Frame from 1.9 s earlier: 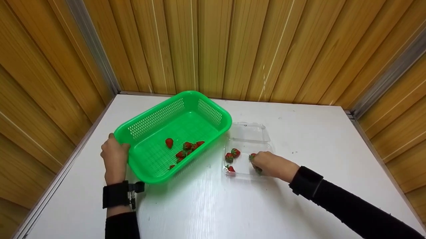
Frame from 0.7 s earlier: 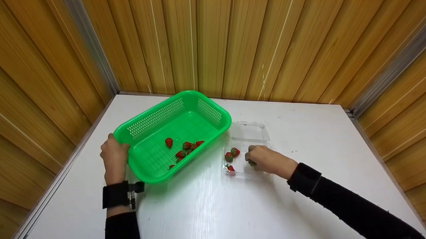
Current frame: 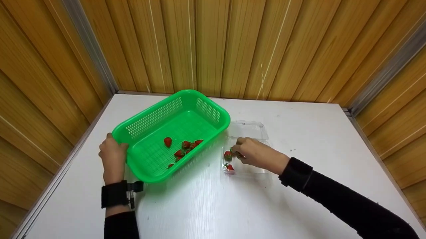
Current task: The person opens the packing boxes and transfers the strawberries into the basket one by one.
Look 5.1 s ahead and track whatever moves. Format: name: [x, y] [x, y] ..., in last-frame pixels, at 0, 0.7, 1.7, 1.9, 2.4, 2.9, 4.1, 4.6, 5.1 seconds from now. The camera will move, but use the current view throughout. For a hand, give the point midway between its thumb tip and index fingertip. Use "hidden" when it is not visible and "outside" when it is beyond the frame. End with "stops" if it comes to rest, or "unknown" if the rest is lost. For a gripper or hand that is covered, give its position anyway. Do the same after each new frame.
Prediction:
red strawberry: [238, 155] [213, 145] [194, 138] [194, 139] [192, 145] stops
red strawberry: [229, 167] [229, 167] [229, 167] [229, 167] [229, 167] [229, 167] [230, 165] [233, 159] [237, 154]
right hand: [243, 159] [214, 151] [195, 143] [194, 144] [195, 143] [220, 148] [231, 169] [234, 164] [238, 158]

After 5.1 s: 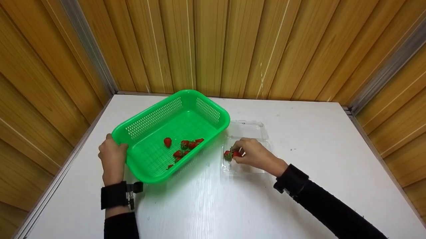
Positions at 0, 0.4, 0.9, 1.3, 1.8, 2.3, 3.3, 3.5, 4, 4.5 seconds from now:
red strawberry: [236, 154] [237, 151] [235, 148] [231, 145] [218, 143] [204, 138] [192, 138] [192, 139] [185, 144] [185, 144]
right hand: [238, 158] [238, 154] [236, 152] [230, 150] [218, 147] [203, 141] [192, 141] [191, 142] [205, 141] [248, 153]

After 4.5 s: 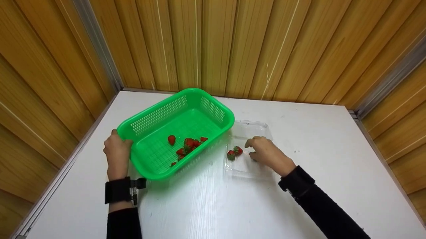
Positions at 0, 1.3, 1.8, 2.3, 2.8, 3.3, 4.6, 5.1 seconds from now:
red strawberry: hidden [252, 158] [251, 156] [250, 156] [243, 153] [236, 154] [210, 140] [199, 134]
right hand: [251, 153] [255, 163] [252, 162] [251, 162] [246, 158] [239, 158] [210, 147] [199, 140]

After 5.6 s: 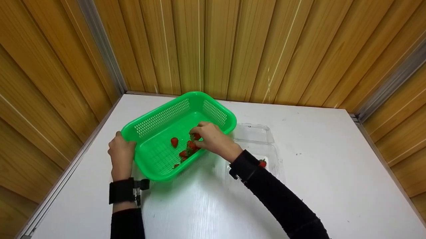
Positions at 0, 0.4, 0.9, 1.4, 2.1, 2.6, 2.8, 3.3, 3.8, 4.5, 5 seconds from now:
red strawberry: [262, 163] [262, 163] [262, 163] [262, 163] [260, 167] [259, 167] [259, 166] [257, 164] [252, 160] [245, 157] [235, 155]
right hand: [195, 141] [196, 141] [224, 140] [262, 166] [264, 170] [262, 170] [262, 170] [259, 168] [255, 164] [247, 163] [235, 160]

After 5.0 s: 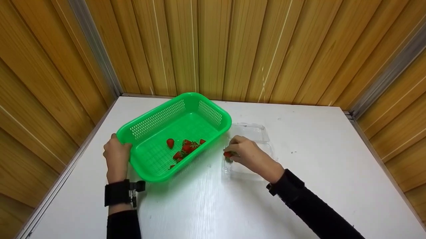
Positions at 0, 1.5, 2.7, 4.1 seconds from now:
red strawberry: [229, 154] [182, 149] [173, 153] [172, 164]
right hand: [230, 160] [184, 154] [174, 155] [239, 157]

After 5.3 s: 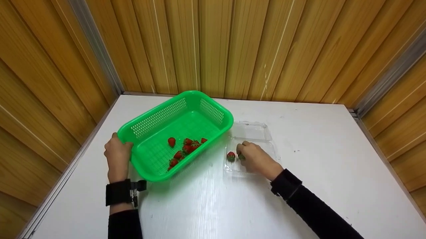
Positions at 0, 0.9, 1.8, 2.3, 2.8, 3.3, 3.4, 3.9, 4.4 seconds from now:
red strawberry: [241, 156] [243, 153] [243, 152] [238, 149] [227, 145] [205, 141] [201, 141] [191, 141] [186, 140]
right hand: [245, 161] [245, 158] [246, 156] [242, 153] [229, 149] [208, 144] [205, 143] [194, 144] [189, 143]

